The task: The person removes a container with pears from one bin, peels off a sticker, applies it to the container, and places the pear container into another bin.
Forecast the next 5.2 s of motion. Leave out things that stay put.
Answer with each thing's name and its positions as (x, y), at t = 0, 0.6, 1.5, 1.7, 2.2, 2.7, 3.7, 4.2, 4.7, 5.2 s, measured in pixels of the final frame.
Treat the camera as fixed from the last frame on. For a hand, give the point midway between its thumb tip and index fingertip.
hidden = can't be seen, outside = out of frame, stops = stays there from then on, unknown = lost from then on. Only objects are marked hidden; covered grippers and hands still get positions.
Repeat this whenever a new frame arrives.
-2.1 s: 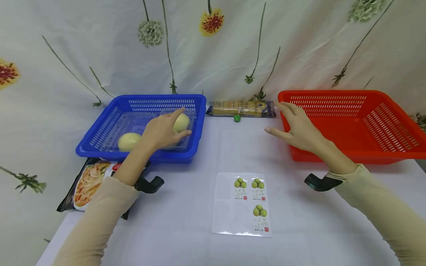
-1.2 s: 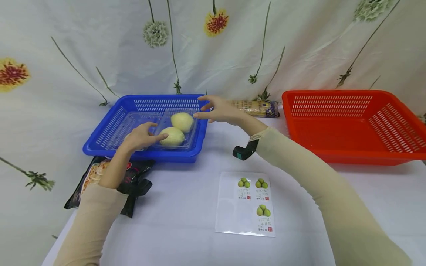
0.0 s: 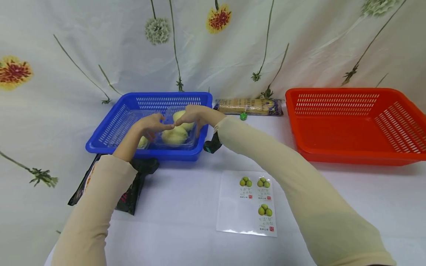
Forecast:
clear plastic container with two pears: (178, 128) (175, 129) (190, 106) (203, 102) (238, 112) (250, 126) (251, 137) stops
left hand: (161, 123) (155, 118) (170, 95) (182, 94) (218, 107) (231, 126) (232, 138) (231, 140) (225, 146) (226, 147)
right hand: (172, 117) (173, 119) (195, 96) (209, 94) (245, 110) (257, 127) (257, 138) (258, 137) (262, 127) (259, 120)

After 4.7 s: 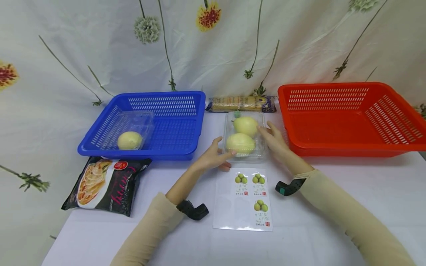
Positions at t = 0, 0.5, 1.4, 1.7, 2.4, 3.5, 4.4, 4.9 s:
left hand: (219, 144) (220, 146) (216, 145) (212, 140) (212, 131) (223, 145) (243, 178) (238, 172)
right hand: (255, 124) (252, 118) (253, 118) (255, 124) (261, 140) (263, 157) (246, 174) (252, 172)

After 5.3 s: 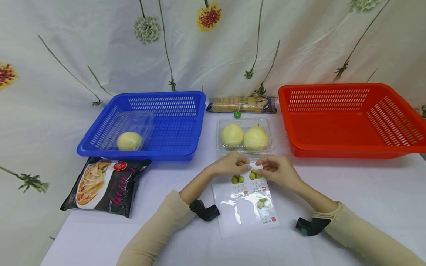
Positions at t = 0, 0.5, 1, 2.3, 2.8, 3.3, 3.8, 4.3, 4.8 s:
white sticker backing sheet: (244, 199) (245, 198) (246, 201) (248, 207) stops
pear label sticker: (258, 180) (256, 178) (257, 181) (254, 161) (253, 142) (245, 130) stops
left hand: (240, 170) (239, 166) (241, 167) (240, 160) (235, 140) (229, 132) (232, 134) stops
right hand: (249, 169) (247, 170) (249, 173) (250, 154) (249, 136) (243, 133) (240, 133) stops

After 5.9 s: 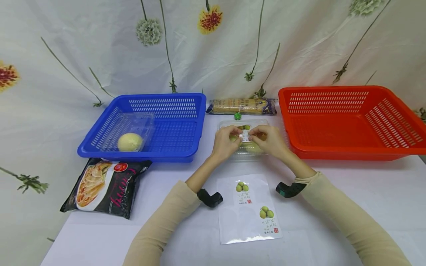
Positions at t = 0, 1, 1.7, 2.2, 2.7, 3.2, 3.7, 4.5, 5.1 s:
clear plastic container with two pears: (245, 139) (245, 139) (245, 139) (245, 140) (247, 140) (248, 141) (249, 130) (304, 108) (319, 113)
left hand: (233, 136) (234, 134) (230, 131) (225, 125) (223, 124) (226, 136) (225, 132) (274, 113) (294, 118)
right hand: (241, 136) (239, 136) (240, 135) (252, 159) (245, 160) (252, 150) (264, 135) (320, 108) (333, 111)

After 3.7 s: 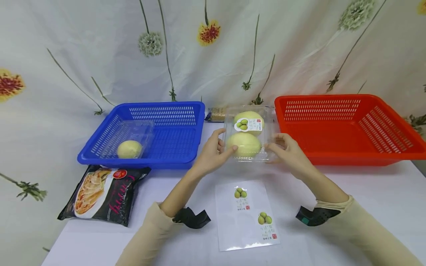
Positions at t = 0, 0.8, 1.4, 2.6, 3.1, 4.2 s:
clear plastic container with two pears: (247, 135) (298, 114) (314, 119) (311, 132) (309, 135) (308, 133)
left hand: (223, 137) (270, 119) (290, 123) (310, 120) (306, 127) (167, 130)
right hand: (261, 140) (314, 114) (327, 116) unknown

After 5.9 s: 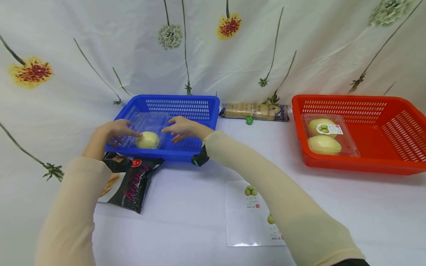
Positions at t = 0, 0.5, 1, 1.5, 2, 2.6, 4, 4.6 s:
clear plastic container with one pear: (148, 132) (152, 132) (159, 119) (179, 110) (202, 97) (240, 94) (257, 131) (256, 142)
left hand: (128, 129) (132, 130) (139, 124) (155, 106) (176, 91) (211, 93) (233, 132) (233, 142)
right hand: (158, 126) (151, 131) (163, 126) (185, 110) (208, 99) (247, 101) (264, 140) (263, 151)

